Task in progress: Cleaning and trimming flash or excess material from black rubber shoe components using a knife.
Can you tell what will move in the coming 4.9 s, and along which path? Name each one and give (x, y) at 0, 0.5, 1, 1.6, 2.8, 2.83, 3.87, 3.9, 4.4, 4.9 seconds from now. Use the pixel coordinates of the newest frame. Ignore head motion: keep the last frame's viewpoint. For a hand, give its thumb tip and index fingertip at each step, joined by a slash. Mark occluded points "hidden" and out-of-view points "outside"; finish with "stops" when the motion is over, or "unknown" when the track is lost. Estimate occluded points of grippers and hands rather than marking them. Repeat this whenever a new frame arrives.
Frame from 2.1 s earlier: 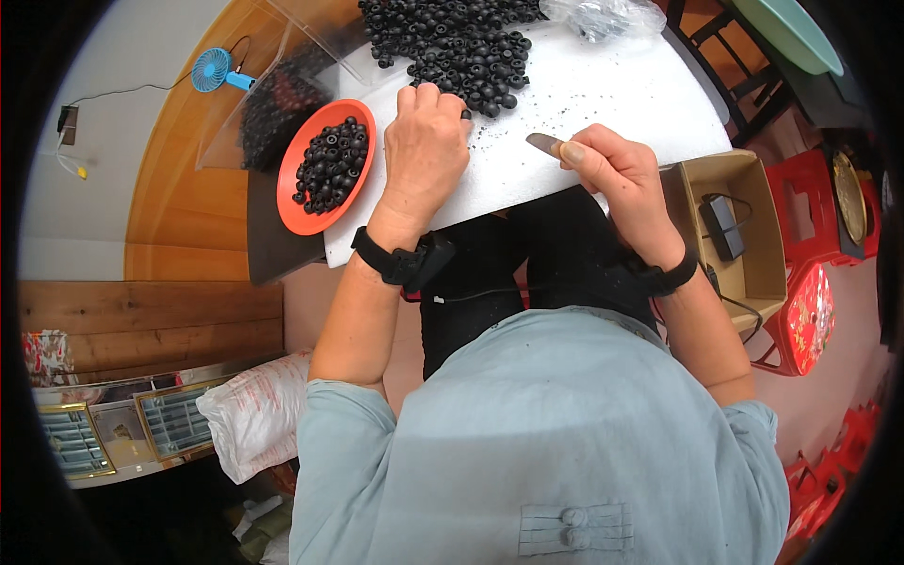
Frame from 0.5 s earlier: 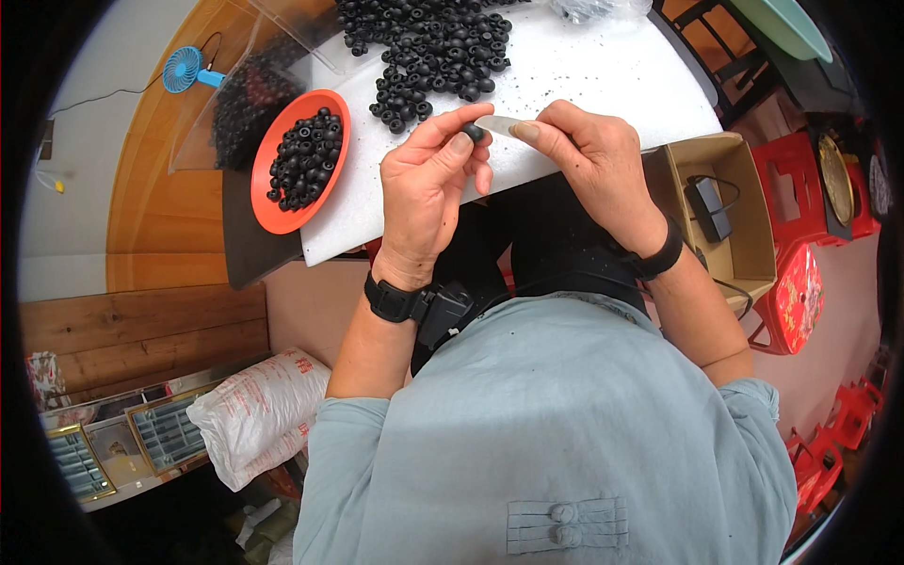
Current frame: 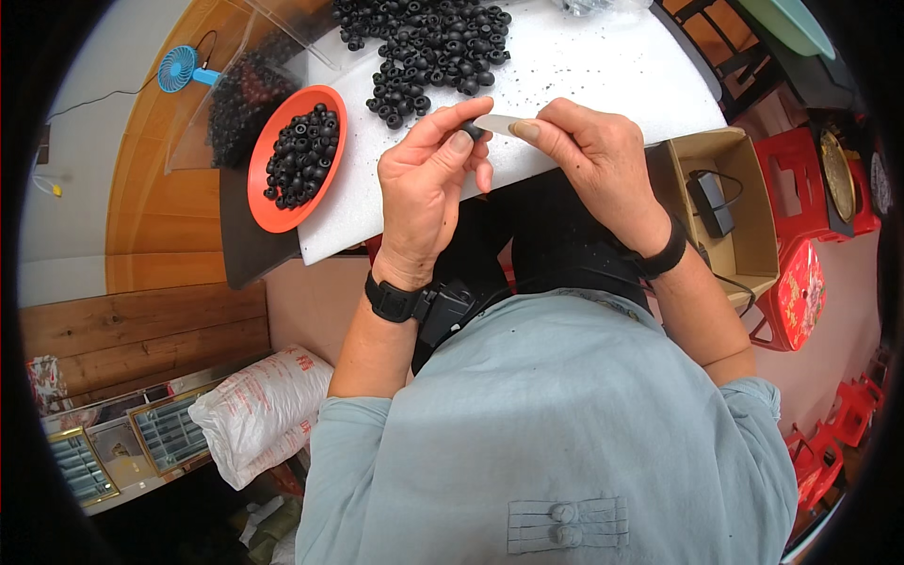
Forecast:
small knife: (510, 127) (509, 128) (518, 130) (512, 131) (523, 137) (523, 135) (524, 139) (524, 138) (525, 143) (512, 126)
left hand: (462, 132)/(484, 105) (464, 134)/(484, 105) (470, 134)/(493, 110) (467, 137)/(488, 110) (377, 133)/(368, 96) (407, 131)/(395, 91) (432, 134)/(431, 121) (429, 139)/(428, 125) (425, 127)/(414, 124) (437, 138)/(430, 127)
right hand: (520, 128)/(539, 138) (522, 129)/(541, 140) (528, 133)/(542, 142) (523, 130)/(543, 144) (536, 135)/(551, 150) (535, 135)/(551, 151) (534, 139)/(551, 151) (534, 139)/(551, 151) (532, 143)/(550, 154) (518, 127)/(546, 135)

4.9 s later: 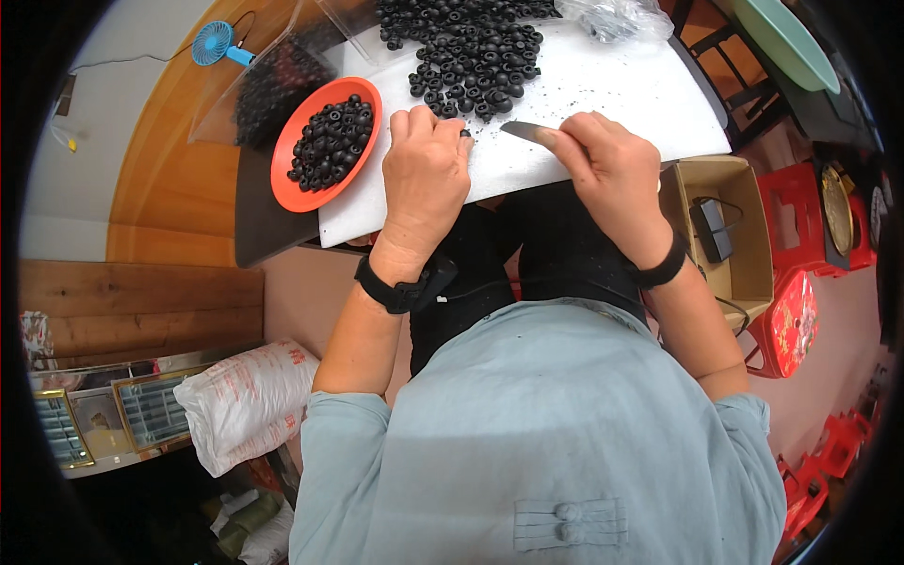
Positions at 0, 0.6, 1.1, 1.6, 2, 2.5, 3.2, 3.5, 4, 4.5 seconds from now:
black rubber piece: (465, 134) (475, 139) (491, 128) (495, 133) (496, 135) (496, 138) (497, 137) (497, 139) (505, 138) (307, 106)
left hand: (465, 140)/(460, 129) (471, 148)/(475, 132) (482, 127)/(502, 105) (488, 134)/(507, 110) (488, 136)/(508, 113) (492, 138)/(511, 117) (493, 140)/(511, 116) (494, 140)/(512, 118) (502, 139)/(515, 119) (323, 113)/(322, 84)

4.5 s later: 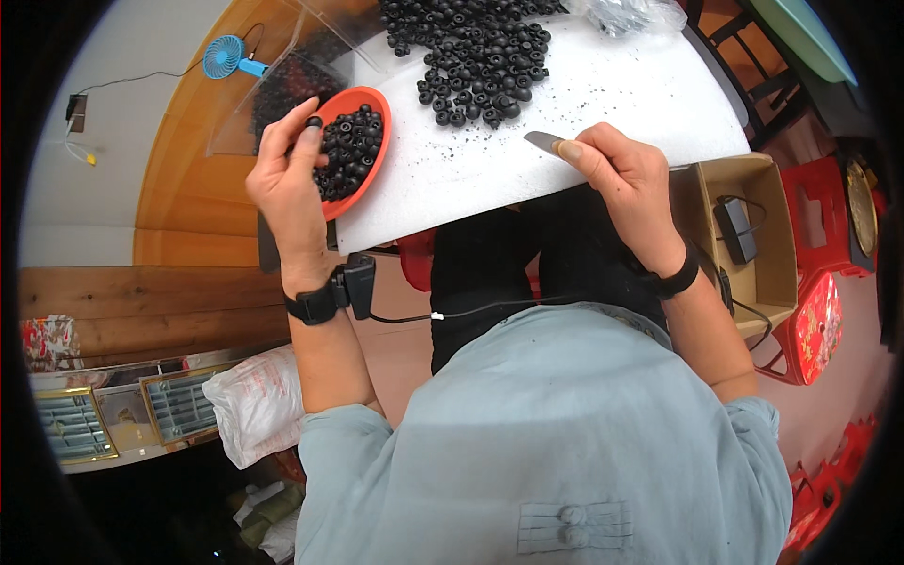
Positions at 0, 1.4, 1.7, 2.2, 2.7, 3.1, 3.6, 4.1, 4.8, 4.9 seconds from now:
small knife: (552, 144) (534, 139) (538, 142) (535, 145) (536, 149) (540, 154) (540, 152) (541, 153) (563, 146) (562, 144)
black rubber piece: hidden (493, 142) (500, 148) (498, 149) (500, 152) (504, 154) (502, 156) (505, 157) hidden hidden
left hand: (329, 129)/(326, 101) (486, 142)/(496, 123) (491, 149)/(510, 126) (495, 153)/(513, 126) (496, 156)/(515, 131) (499, 156)/(519, 131) (499, 161)/(519, 132) (502, 158)/(522, 137) (348, 130)/(346, 99) (414, 131)/(413, 107)
right hand: (568, 147)/(574, 163) (548, 138)/(561, 148) (551, 142)/(563, 152) (549, 144)/(563, 156) (548, 148)/(564, 163) (552, 152)/(568, 166) (552, 151)/(568, 162) (552, 153)/(568, 164) (575, 148)/(576, 166) (576, 148)/(577, 166)

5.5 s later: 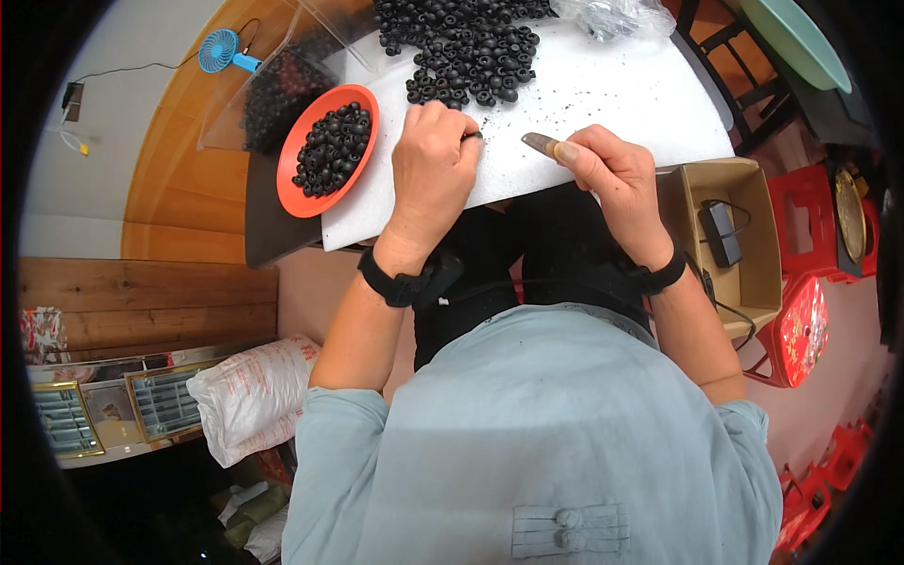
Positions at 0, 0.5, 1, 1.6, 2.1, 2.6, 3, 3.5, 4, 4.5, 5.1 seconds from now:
small knife: (549, 147) (543, 137) (516, 135) (512, 142) (511, 142) (511, 143) (512, 144) (526, 138) (541, 123) (583, 111) (561, 104)
left hand: (474, 138)/(468, 133) (473, 144)/(478, 129) (463, 137)/(483, 115) (466, 143)/(486, 120) (467, 144)/(485, 117) (468, 146)/(487, 122) (470, 142)/(489, 123) (473, 144)/(490, 121) (342, 143)/(335, 117) (450, 146)/(441, 114) (441, 135)/(432, 114)
right hand: (562, 147)/(558, 162) (548, 137)/(558, 152) (530, 136)/(540, 151) (523, 140)/(538, 155) unknown

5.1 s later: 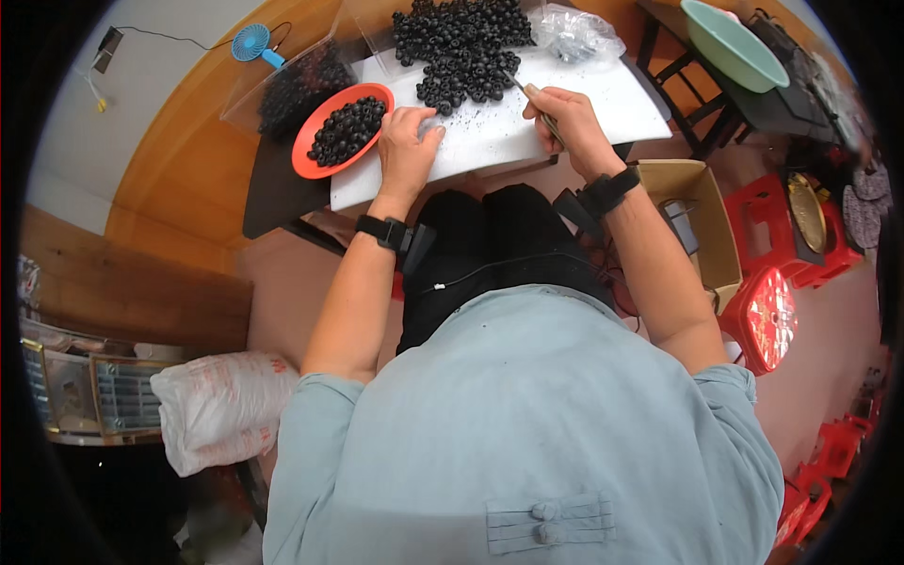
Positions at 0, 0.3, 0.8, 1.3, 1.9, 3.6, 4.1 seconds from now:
small knife: (535, 103) (535, 105) (567, 98) (571, 96) (509, 108) (486, 125) (479, 139)
left hand: (438, 131)/(432, 113) (435, 132)/(432, 117) (447, 128)/(445, 110) (455, 121)/(460, 105) (418, 125)/(419, 117) (430, 127)/(440, 115) (426, 123)/(439, 110)
right hand: (529, 90)/(529, 117) (531, 91)/(531, 120) (569, 87)/(559, 113) (570, 94)/(564, 116) (506, 102)/(507, 128) (492, 126)/(509, 126) (490, 139)/(502, 130)

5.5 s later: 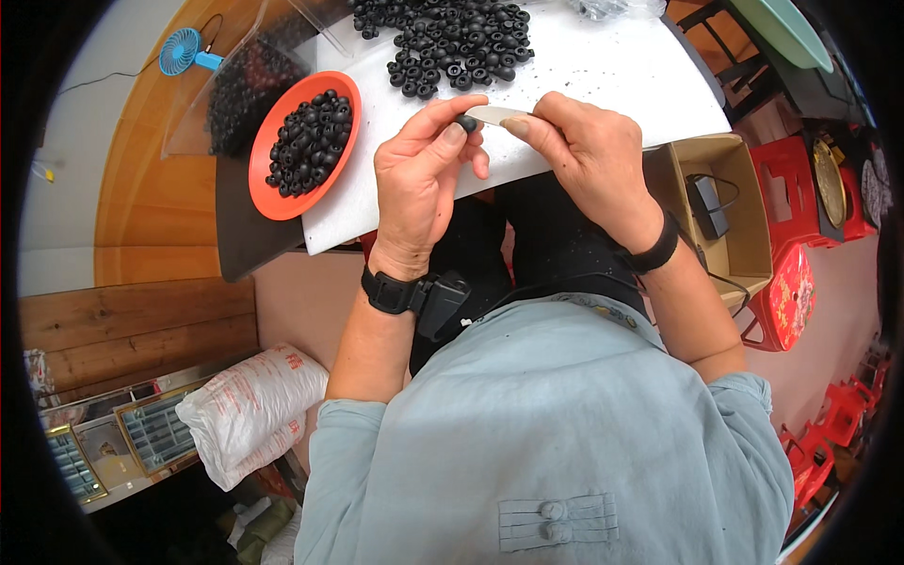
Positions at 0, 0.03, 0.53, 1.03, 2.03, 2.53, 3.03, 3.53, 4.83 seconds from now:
small knife: (503, 119) (503, 119) (495, 130) (528, 113) (508, 124) (503, 124) (502, 132) (543, 110) (524, 50)
black rubber piece: (465, 124) (465, 125) (460, 124) (446, 124) (473, 130) (470, 129) (465, 128) hidden hidden
left hand: (457, 125)/(478, 99) (457, 125)/(479, 99) (458, 123)/(479, 105) (438, 127)/(456, 97) (466, 131)/(484, 103) (463, 130)/(481, 104) (472, 130)/(486, 107) (313, 119)/(313, 92) (498, 107)/(437, 56)
right hand: (510, 121)/(543, 133) (510, 122)/(543, 133) (501, 131)/(539, 138) (537, 119)/(547, 133) (514, 130)/(548, 142) (511, 130)/(545, 139) (509, 134)/(545, 143) (558, 119)/(549, 124) (535, 74)/(541, 56)

